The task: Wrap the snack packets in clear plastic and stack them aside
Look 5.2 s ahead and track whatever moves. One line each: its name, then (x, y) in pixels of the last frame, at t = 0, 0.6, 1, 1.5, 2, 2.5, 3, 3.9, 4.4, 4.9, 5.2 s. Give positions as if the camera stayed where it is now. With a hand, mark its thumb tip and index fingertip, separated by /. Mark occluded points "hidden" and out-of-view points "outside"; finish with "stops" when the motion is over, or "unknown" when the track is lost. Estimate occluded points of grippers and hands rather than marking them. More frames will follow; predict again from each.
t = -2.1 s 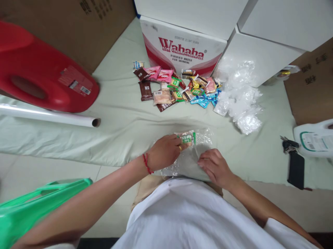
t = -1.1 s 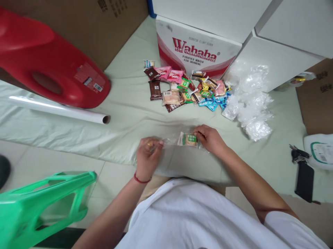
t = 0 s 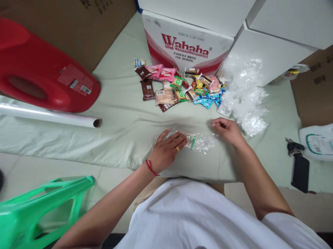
green cracker packet bundle: (187, 142) (188, 141) (189, 142) (189, 142) (188, 142) (180, 139) (179, 140) stops
clear plastic sheet: (191, 142) (195, 143) (195, 143) (191, 143) (189, 142) (170, 141) (165, 144) (165, 143) (163, 144) (166, 142) (162, 145)
left hand: (175, 146)/(189, 141) (174, 145)/(190, 140) (175, 146)/(190, 141) (175, 146)/(190, 142) (180, 147)/(191, 144) (163, 138)/(161, 129) (154, 138)/(151, 141) (151, 143)/(150, 145) (145, 141)/(144, 143) (159, 140)/(156, 141) (149, 139)/(147, 141)
right hand: (211, 125)/(210, 125) (222, 141)/(222, 141) (225, 136)/(223, 136) (199, 142)/(204, 143) (194, 134)/(197, 137) (179, 145)/(178, 131) (177, 146)/(173, 133) (177, 146)/(173, 134) stops

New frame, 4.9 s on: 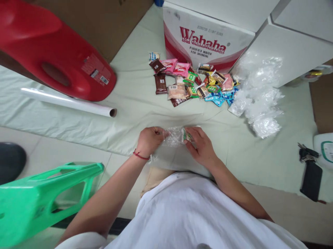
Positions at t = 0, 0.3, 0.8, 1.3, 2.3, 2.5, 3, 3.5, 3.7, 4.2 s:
clear plastic sheet: (176, 136) (172, 139) (176, 139) (167, 147) (173, 137) (174, 136) (174, 136) (187, 133) (188, 131) (188, 136)
left hand: (169, 133)/(166, 135) (160, 132)/(157, 134) (171, 137)/(169, 125) (161, 161)/(150, 145) (167, 141)/(167, 148) (167, 137)/(163, 140) (164, 134)/(162, 137) (194, 142)/(198, 138) (195, 146)/(201, 137) (188, 155)/(196, 147)
right hand: (186, 141)/(183, 129) (186, 140)/(182, 130) (184, 141)/(181, 130) (180, 140)/(181, 129) (180, 140)/(181, 129) (180, 140)/(181, 129) (189, 139)/(181, 137) (193, 144)/(190, 120) (205, 136)/(198, 123) (199, 137)/(185, 128)

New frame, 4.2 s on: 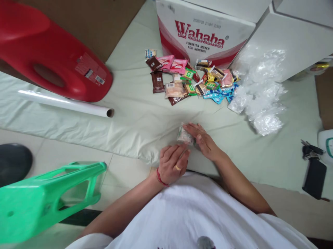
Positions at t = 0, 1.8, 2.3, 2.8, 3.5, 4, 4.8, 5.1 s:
green cracker packet bundle: (187, 135) (332, 110) (299, 93) (304, 87) (309, 79) stops
clear plastic sheet: (186, 135) (331, 110) (298, 93) (303, 87) (309, 79) stops
clear plastic sheet: hidden hidden hidden hidden hidden (259, 111) (220, 124) (212, 132)
left hand: (186, 155)/(194, 147) (152, 142)/(150, 138) (150, 148)/(153, 141) (148, 153)/(153, 146) (150, 149)/(153, 143) (169, 141)/(172, 141) (215, 139)/(208, 130) (206, 136)/(200, 141)
right hand: (196, 137)/(183, 127) (330, 110)/(329, 116) (313, 72)/(306, 80) unknown

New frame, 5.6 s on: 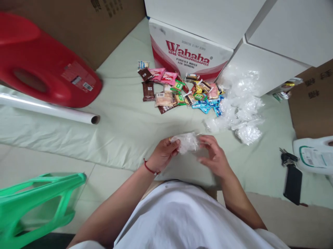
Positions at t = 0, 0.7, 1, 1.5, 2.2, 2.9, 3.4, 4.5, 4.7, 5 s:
clear plastic sheet: (186, 142) (192, 154) (185, 143) (193, 144) (182, 147) (174, 156) (176, 139) (181, 142) (173, 144) (174, 144)
left hand: (182, 141)/(177, 148) (181, 157)/(170, 155) (165, 137)/(160, 135) (182, 143)/(183, 144) (155, 144)/(151, 145) (150, 142)/(146, 143) (166, 146)/(165, 140) (161, 131)/(168, 125) (162, 132)/(168, 125) (163, 130)/(168, 126)
right hand: (196, 153)/(198, 142) (208, 136)/(206, 141) (207, 134)/(206, 139) (209, 136)/(208, 141) (213, 140)/(212, 143) (202, 158)/(197, 150) (195, 115)/(195, 119) (174, 146)/(172, 148) (187, 137)/(186, 137) (178, 154)/(177, 147)

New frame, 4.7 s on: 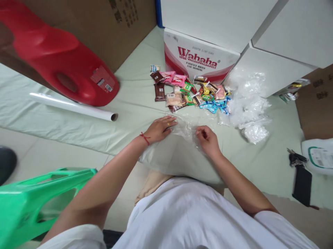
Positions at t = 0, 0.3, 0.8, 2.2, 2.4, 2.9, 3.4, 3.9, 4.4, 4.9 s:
brown-striped and green snack packet pair: (194, 100) (194, 100) (194, 100) (194, 100) (193, 98) (189, 95) (201, 107) (181, 134) stops
left hand: (172, 129)/(178, 123) (174, 127)/(178, 123) (173, 128)/(178, 124) (171, 129)/(172, 118) (172, 130)/(174, 120) unknown
right hand: (197, 133)/(195, 133) (189, 149)/(188, 141) (180, 144)/(178, 142) (207, 118)/(206, 116) (195, 102)/(201, 95) (186, 96)/(193, 98) (194, 114)/(196, 107) (179, 142)/(177, 129) (203, 99)/(209, 93) (204, 106)/(206, 102)

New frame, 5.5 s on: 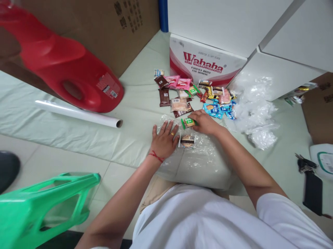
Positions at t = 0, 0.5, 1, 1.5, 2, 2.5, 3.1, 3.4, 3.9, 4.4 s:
clear plastic sheet: (190, 147) (190, 147) (190, 147) (190, 147) (190, 148) (190, 142) stops
green cracker packet: (188, 122) (195, 132) (186, 141) stops
left hand: (178, 136)/(179, 126) (178, 137)/(179, 126) (175, 134)/(177, 124) (169, 171)/(173, 165) (172, 155)/(172, 137) (170, 145)/(168, 128) (166, 134)/(165, 138) (167, 128)/(164, 133) (171, 130)/(164, 113) (169, 125)/(168, 125)
right hand: (193, 128)/(187, 118) (196, 139)/(196, 127) (195, 150)/(194, 139) (207, 172)/(204, 161) (211, 163)/(206, 161) (226, 162)/(211, 147) (209, 140)/(208, 140) (209, 138)/(210, 140) (186, 119)/(184, 118) (190, 128)/(183, 117)

